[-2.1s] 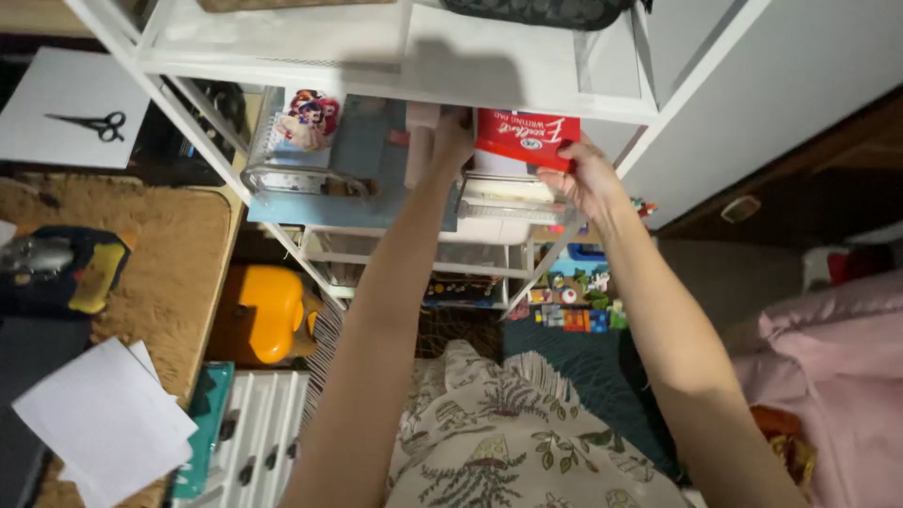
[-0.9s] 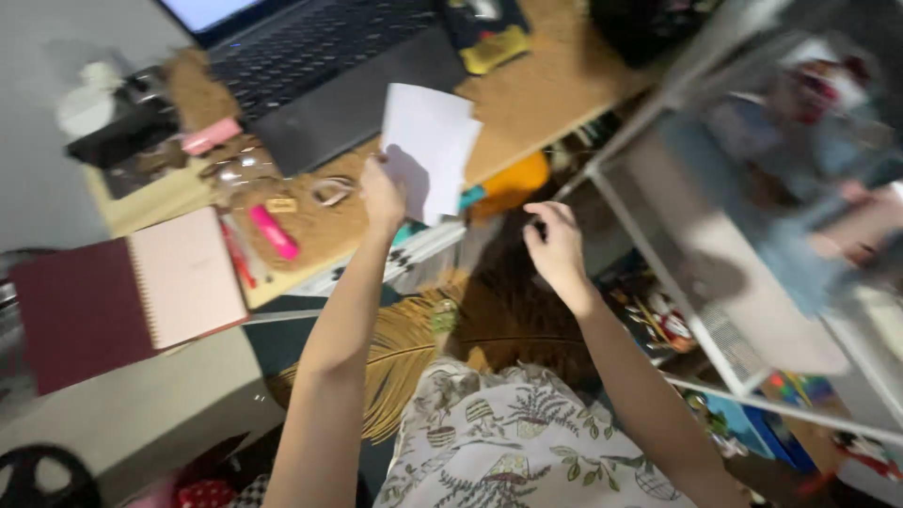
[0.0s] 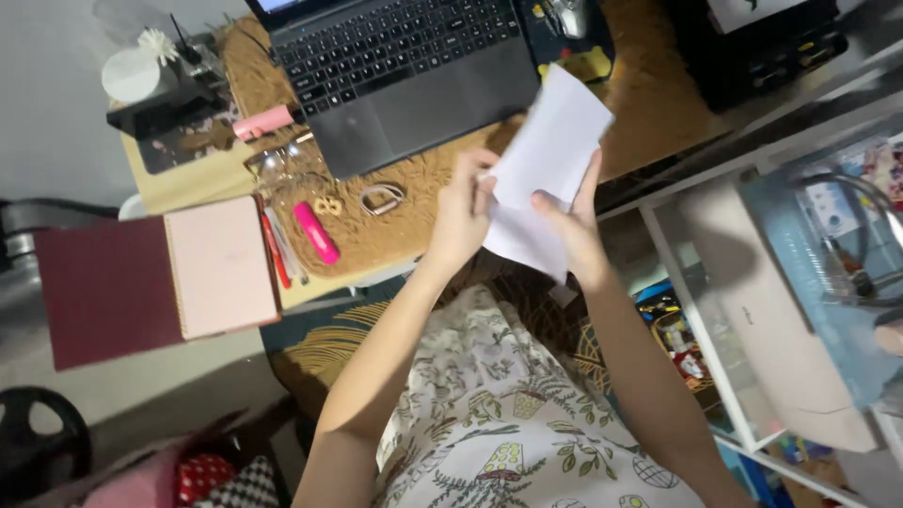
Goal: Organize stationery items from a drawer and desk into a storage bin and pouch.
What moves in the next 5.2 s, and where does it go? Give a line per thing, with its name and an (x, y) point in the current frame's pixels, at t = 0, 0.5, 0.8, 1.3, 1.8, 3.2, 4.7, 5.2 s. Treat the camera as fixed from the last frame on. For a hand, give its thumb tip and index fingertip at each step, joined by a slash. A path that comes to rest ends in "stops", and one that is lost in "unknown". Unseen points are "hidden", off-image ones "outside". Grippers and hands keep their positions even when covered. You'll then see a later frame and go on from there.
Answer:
white paper sheets: (547, 169) (572, 206) (548, 237) (551, 313) (552, 298) hidden hidden hidden
orange trash bin lid: (554, 192) (554, 192) (554, 192) (554, 192) (554, 192) (561, 197) (516, 243) hidden
red pen: (274, 248) (274, 248) (274, 248) (274, 248) (274, 248) hidden (272, 238) (281, 216)
gray and white pens: (288, 244) (288, 244) (288, 244) (288, 244) (288, 244) hidden (264, 244) (254, 230)
left hand: (489, 190)/(497, 165) (597, 270)/(545, 210) (601, 334)/(581, 265) (566, 354)/(564, 342) (601, 302)/(586, 270) (546, 232)/(543, 215) (309, 282)/(282, 259) (312, 256)/(270, 247)
right hand: (534, 203)/(596, 147) (639, 281)/(688, 197) (629, 306)/(641, 243) (643, 335)/(621, 321) (589, 286)/(580, 282) (574, 211)/(573, 206) (356, 280)/(344, 274) (320, 239)/(310, 234)

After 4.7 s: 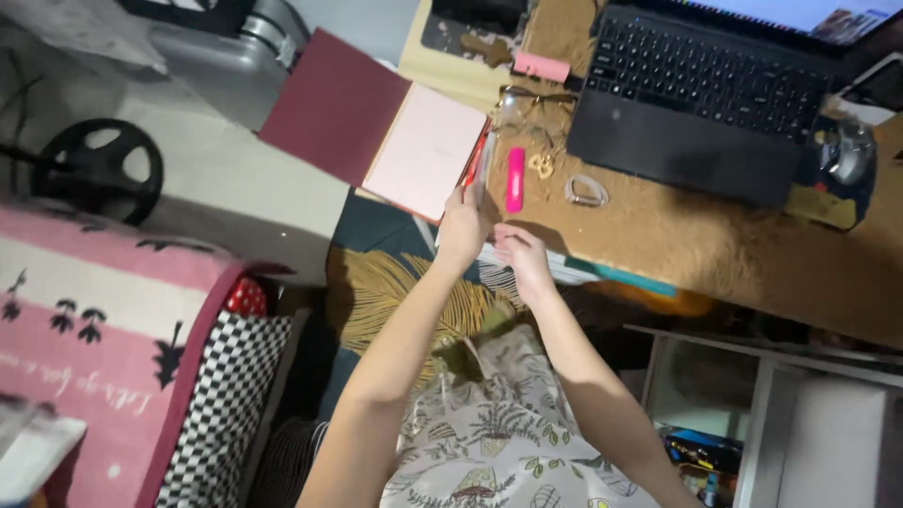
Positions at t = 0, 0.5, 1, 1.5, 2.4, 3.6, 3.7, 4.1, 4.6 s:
brown cartoon-cover notebook: (384, 130) (384, 130) (396, 137) (381, 129) (377, 128) (423, 146) (420, 137) (377, 130) (407, 116)
red pen: (474, 161) (486, 137) (364, 87) (362, 95) (360, 122) (472, 125) (473, 116) (344, 114) (471, 70)
gray and white pens: (485, 161) (485, 144) (373, 95) (373, 86) (357, 106) (357, 106) (357, 106) (357, 106) hidden
left hand: (480, 212)/(475, 181) (494, 195)/(469, 166) (386, 166)/(354, 121) (379, 168)/(373, 138) (329, 151)/(284, 119) (420, 220)/(436, 179) (417, 209)/(432, 174) (292, 133)/(305, 135) (387, 166)/(390, 159)
right hand: (506, 237)/(498, 226) (508, 187)/(502, 177) (397, 235)/(397, 207) (382, 148)/(374, 123) (412, 144)/(388, 136) (510, 160)/(497, 155) (511, 155)/(498, 150) (401, 137)/(390, 138) (490, 127)/(500, 115)

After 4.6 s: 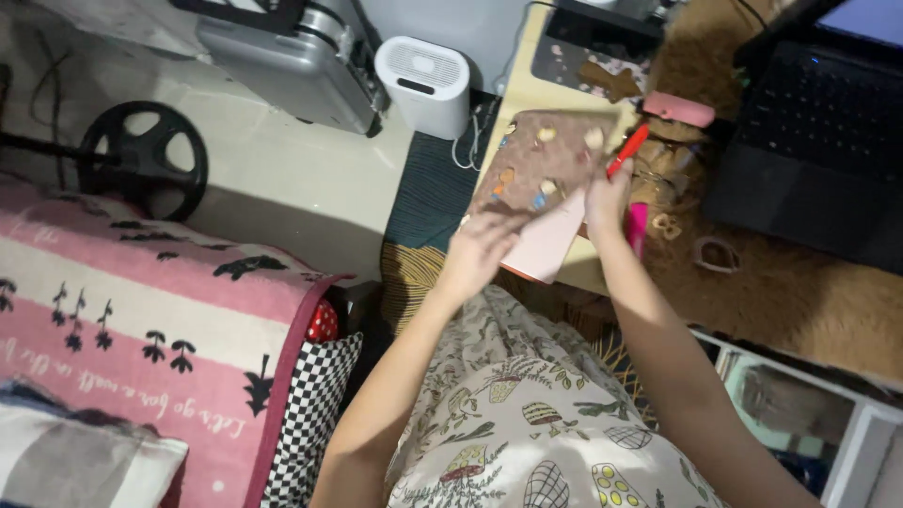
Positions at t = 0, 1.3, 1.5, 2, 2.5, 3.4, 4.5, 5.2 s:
brown cartoon-cover notebook: (539, 186) (535, 201) (533, 203) (537, 205) (537, 205) (543, 203) (545, 208) (554, 207)
red pen: (626, 151) (637, 222) stops
left hand: (512, 234)/(513, 224) (544, 248)/(565, 227) (550, 248)/(566, 231) (582, 254)/(563, 215) (562, 260)/(566, 219) (573, 220)/(574, 212) (571, 241)/(576, 211) (557, 231)/(552, 204)
right hand: (600, 165)/(612, 152) (589, 223)/(577, 239) (569, 242)/(572, 230) (597, 239)/(617, 230) (635, 242)/(671, 223) (577, 235)/(587, 222) (580, 247)/(579, 230) (575, 240)/(588, 227)

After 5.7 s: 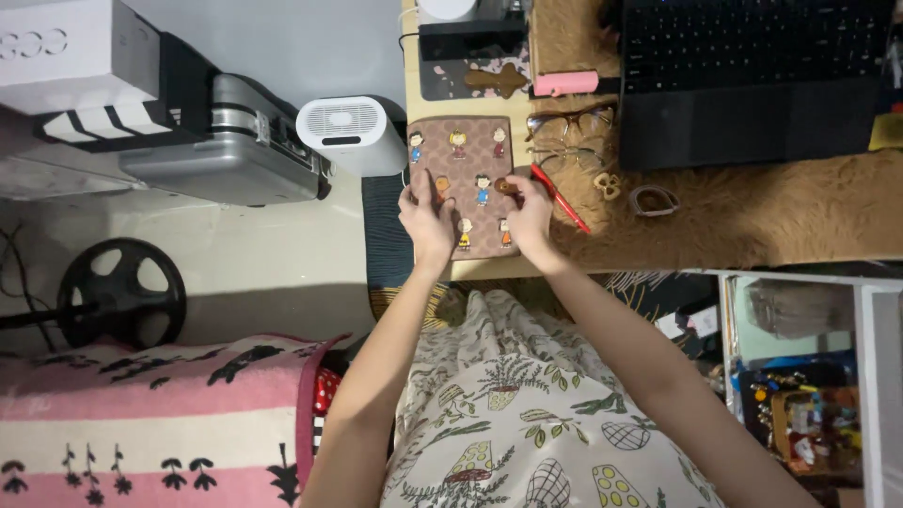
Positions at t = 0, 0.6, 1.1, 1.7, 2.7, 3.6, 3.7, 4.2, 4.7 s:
left hand: (449, 203)/(421, 170) (307, 286)/(282, 282) (94, 442)/(67, 442) outside outside (42, 398)/(15, 400) (74, 396)/(49, 394) (276, 297)/(266, 274) (543, 231)/(546, 214)
right hand: (509, 197)/(510, 179) (363, 250)/(345, 242) (141, 395)/(121, 401) (17, 361)/(5, 362) outside (167, 343)/(156, 330) (198, 345)/(190, 337) (317, 279)/(310, 269) (575, 226)/(578, 210)

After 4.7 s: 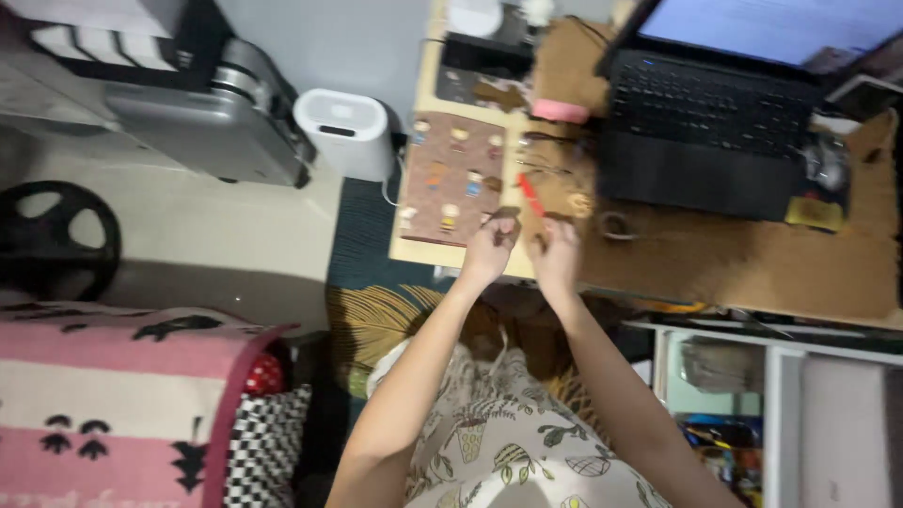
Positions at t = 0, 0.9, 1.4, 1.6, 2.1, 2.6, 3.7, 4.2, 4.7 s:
red pen: (531, 198) (517, 347) (538, 334) (550, 314) (522, 286) (510, 340) (475, 262) (463, 309) (460, 336)
small white plastic drawer: hidden (516, 275) (516, 275) (516, 275) (510, 285) (510, 316) (513, 313) (508, 348) (485, 356)
left hand: (510, 236)/(515, 222) (523, 357)/(520, 345) (529, 341)/(528, 334) (529, 311)/(527, 302) (508, 283)/(508, 279) (493, 328)/(494, 325) (465, 279)/(465, 255) (450, 320)/(451, 287) (445, 341)/(443, 319)
right hand: (539, 237)/(544, 222) (528, 384)/(524, 376) (544, 355)/(543, 346) (550, 315)/(551, 307) (546, 274)/(546, 267) (545, 286)/(549, 280) (550, 280)/(541, 269) (530, 334)/(537, 303) (502, 359)/(500, 347)

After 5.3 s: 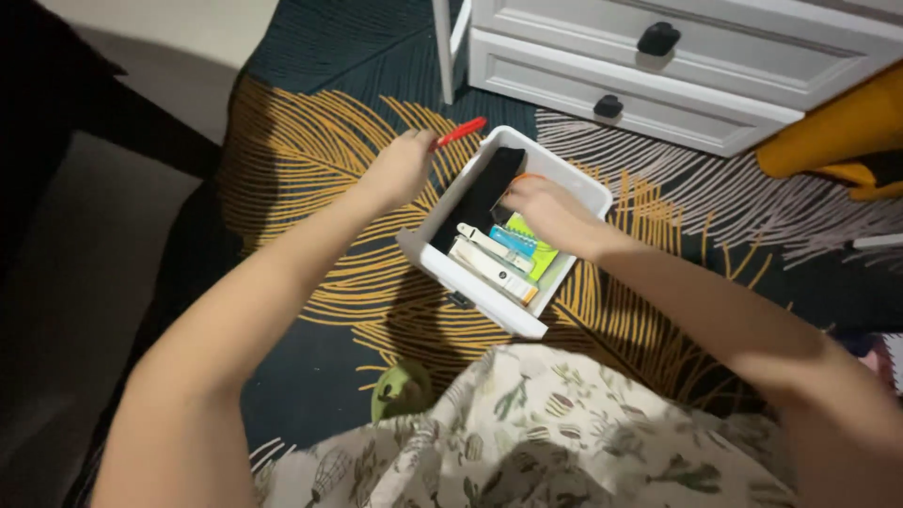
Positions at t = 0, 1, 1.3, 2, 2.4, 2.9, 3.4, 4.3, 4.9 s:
red pen: (457, 134) (492, 200) (490, 156) (505, 84) (530, 101) (495, 118) (495, 125) (516, 128) hidden
black fabric pouch: (480, 195) (492, 204) (489, 202) (555, 156) (556, 175) (552, 169) (536, 166) (526, 153) (527, 146)
left hand: (429, 156)/(431, 148) (461, 230)/(463, 216) (466, 190)/(462, 185) (517, 137)/(505, 136) (551, 166)/(528, 150) (538, 155)/(519, 146) (529, 154)/(512, 167) (471, 137)/(495, 120) (496, 144)/(489, 128)
right hand: (523, 211)/(508, 204) (520, 208)/(508, 202) (488, 214)/(474, 202) (520, 189)/(540, 140) (534, 204)/(549, 151) (568, 170)/(559, 170) (548, 170)/(559, 157) (544, 148)/(549, 135) (538, 126)/(542, 122)

